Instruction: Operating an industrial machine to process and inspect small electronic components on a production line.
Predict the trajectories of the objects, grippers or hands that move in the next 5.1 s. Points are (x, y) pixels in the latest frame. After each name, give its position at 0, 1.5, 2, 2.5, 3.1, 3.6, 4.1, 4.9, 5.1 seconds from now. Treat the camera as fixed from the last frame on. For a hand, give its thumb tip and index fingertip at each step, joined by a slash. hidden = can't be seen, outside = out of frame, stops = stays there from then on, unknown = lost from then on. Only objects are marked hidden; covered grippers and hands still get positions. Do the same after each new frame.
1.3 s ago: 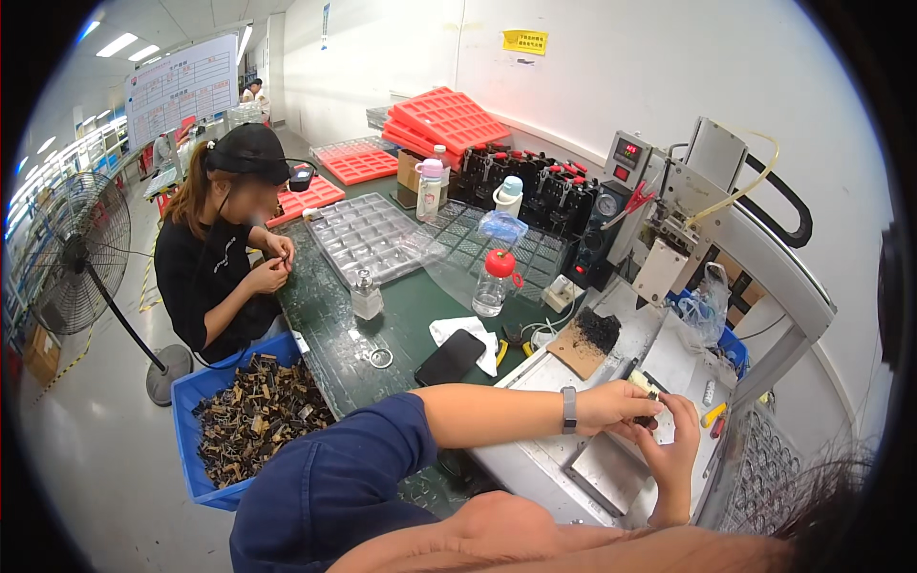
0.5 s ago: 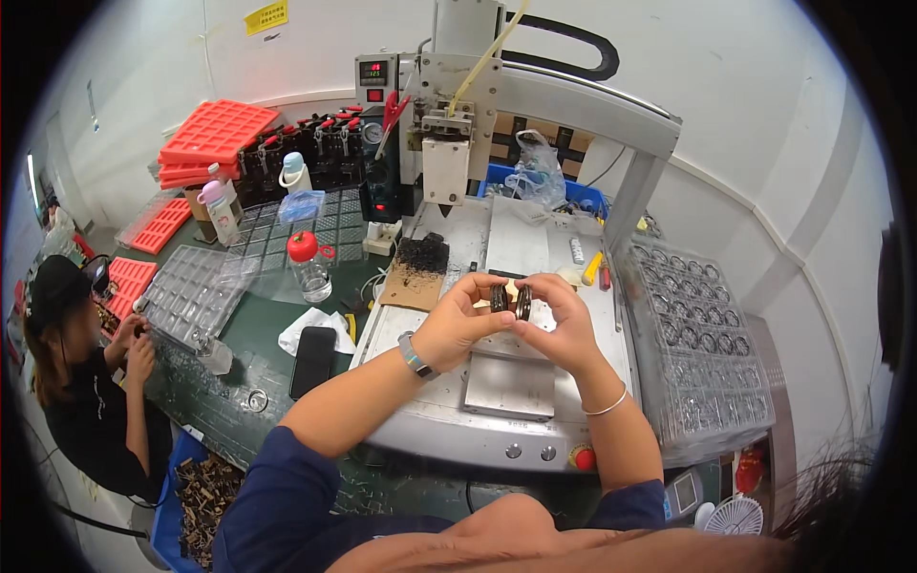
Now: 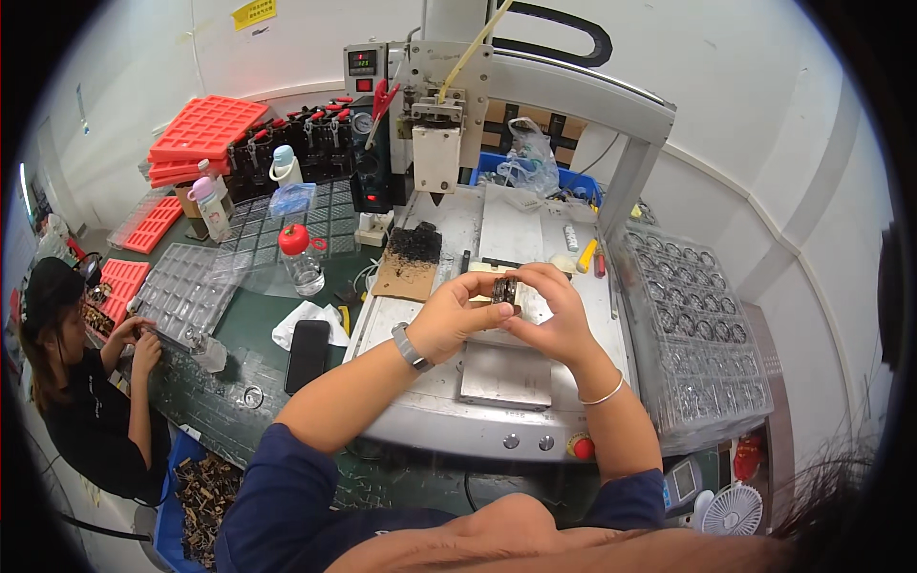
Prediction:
thick black ring-shaped housing: (500, 291) (507, 303) (503, 310) (502, 310) (502, 321) (503, 321) (502, 316) (503, 307) (501, 308)
thin dark bezel ring: (512, 291) (517, 305) (512, 311) (511, 310) (512, 321) (512, 321) (511, 316) (514, 306) (512, 306)
left hand: (505, 310)/(508, 282) (507, 313)/(511, 297) (504, 311)/(514, 303) (509, 332)/(514, 300) (500, 308)/(513, 308) (504, 311)/(515, 309) (500, 310)/(514, 306) (511, 334)/(508, 278) (505, 332)/(508, 278)
right hand: (505, 322)/(509, 277) (502, 330)/(506, 287) (500, 334)/(502, 289) (496, 340)/(498, 291) (494, 341)/(496, 296) (493, 344)/(496, 294) (494, 348)/(501, 290) (512, 293)/(501, 311) (511, 292)/(504, 317)

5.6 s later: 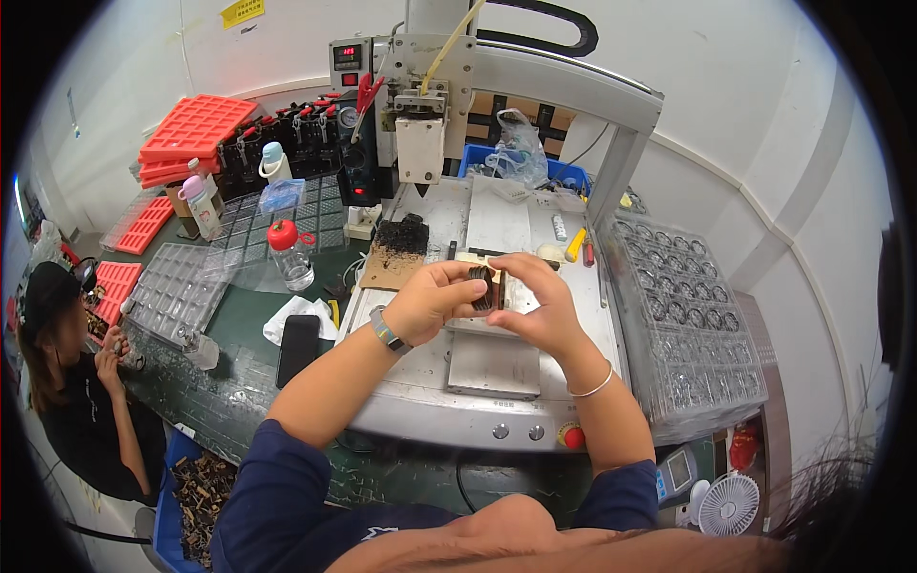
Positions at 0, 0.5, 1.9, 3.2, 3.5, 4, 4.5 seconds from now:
thick black ring-shaped housing: (481, 288) (486, 294) (513, 309) (494, 304) stops
left hand: (476, 286)/(491, 273) (482, 294)/(495, 277) (506, 303)/(518, 288) (503, 306)/(506, 268) (503, 307)/(511, 283) (509, 306)/(511, 307) (507, 312)/(511, 310)
right hand: (484, 321)/(494, 263) (481, 328)/(489, 265) (495, 327)/(496, 270) (487, 324)/(483, 277) stops

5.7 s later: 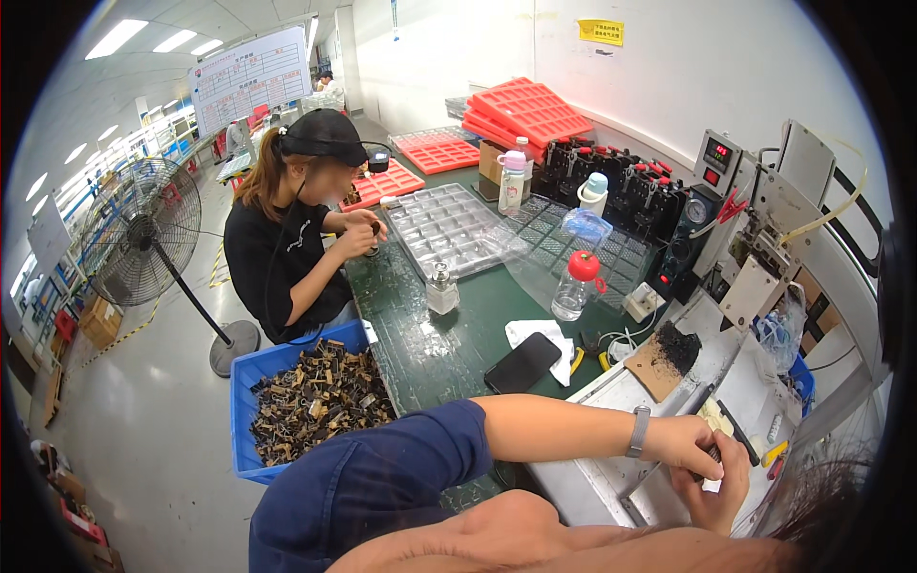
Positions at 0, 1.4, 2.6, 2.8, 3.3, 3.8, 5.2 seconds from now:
thick black ring-shaped housing: (706, 461) (707, 458) (708, 469) (707, 466) (745, 446) (745, 471) hidden
thin dark bezel ring: hidden hidden hidden hidden (751, 445) (747, 466) (709, 429)
left hand: (714, 476)/(709, 475) (719, 470)/(713, 471) (729, 447)/(709, 477) (727, 450)/(710, 477) (728, 456)/(691, 491) (686, 523)/(666, 519) (673, 532)/(658, 523)
right hand: (687, 475)/(719, 435) (689, 466)/(720, 437) (687, 476)/(726, 438) (689, 474)/(726, 437) (726, 461)/(753, 434) (729, 472)/(749, 456) (691, 456)/(712, 427)

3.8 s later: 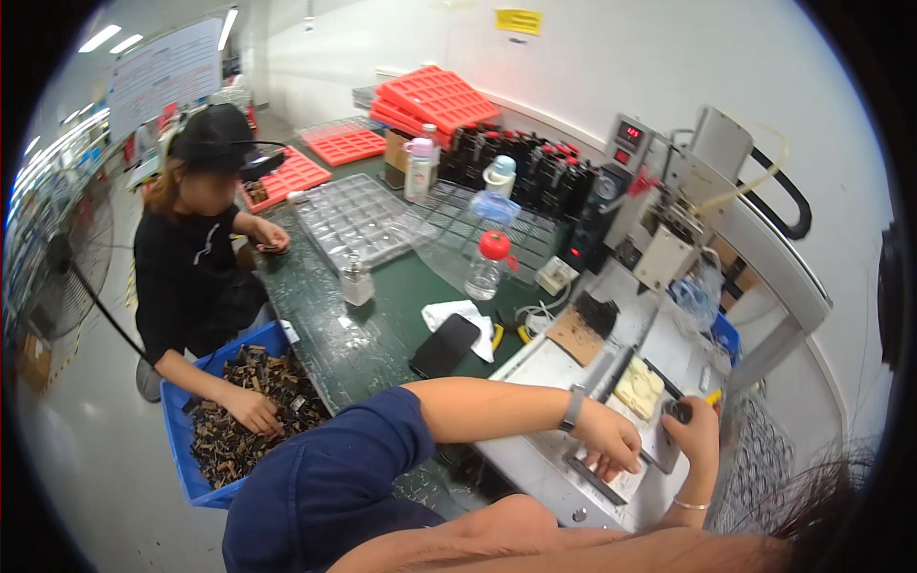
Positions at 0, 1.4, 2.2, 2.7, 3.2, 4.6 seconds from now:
thin dark bezel ring: (681, 408) (634, 380) (635, 380) (632, 383) (634, 380) hidden
left hand: (635, 467)/(614, 467) (625, 478)/(607, 472) (622, 479)/(609, 474) (617, 480)/(608, 474) (615, 485)/(604, 476) (651, 471)/(687, 435)
right hand: (664, 416)/(680, 399) (622, 406)/(637, 378) (637, 402)/(644, 382) (627, 395)/(636, 391) (612, 408)/(630, 378) outside/(652, 548)

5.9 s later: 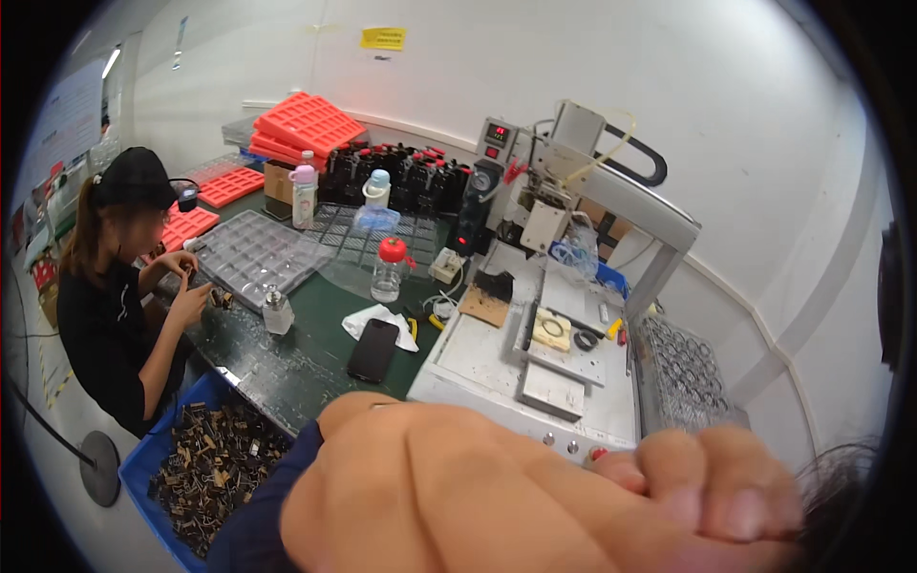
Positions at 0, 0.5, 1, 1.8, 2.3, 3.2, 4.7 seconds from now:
cardboard piece with black glue residue: (487, 298) (487, 298) (487, 298) (487, 298) (498, 285) (516, 279) (513, 266)
left hand: (372, 555)/(473, 546) outside (420, 542)/(439, 529) (558, 369)/(554, 327) (506, 304)/(489, 287) (520, 294)/(488, 290) (517, 280)/(486, 278)
right hand: (521, 536)/(511, 511) (496, 535)/(497, 513) (495, 494)/(500, 478) (504, 471)/(520, 445) (507, 474)/(521, 450) (507, 465)/(522, 449) (501, 464)/(517, 448)

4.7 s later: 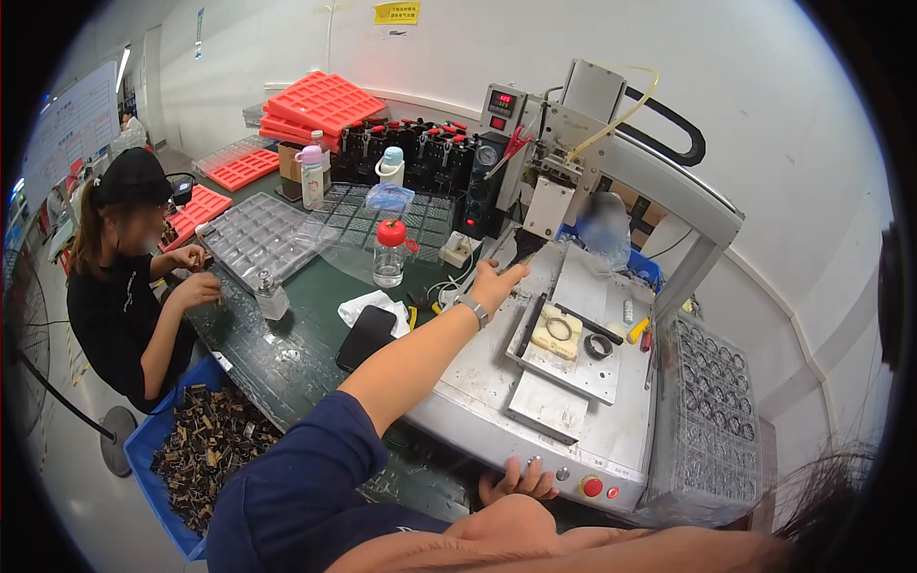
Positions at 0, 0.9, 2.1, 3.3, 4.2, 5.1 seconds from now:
cardboard piece with black glue residue: (521, 252) (515, 283) (507, 252) (507, 292) (490, 291) (490, 289)
left hand: (526, 269)/(495, 264) (524, 296)/(482, 256) (498, 263)/(499, 267) (496, 304)/(496, 297) (512, 328)/(511, 326) (510, 332)/(511, 323)
right hand: (493, 473)/(508, 460) (496, 472)/(508, 456) (497, 475)/(513, 463) (500, 476)/(514, 462) (485, 460)/(488, 460) (476, 445)/(485, 442)

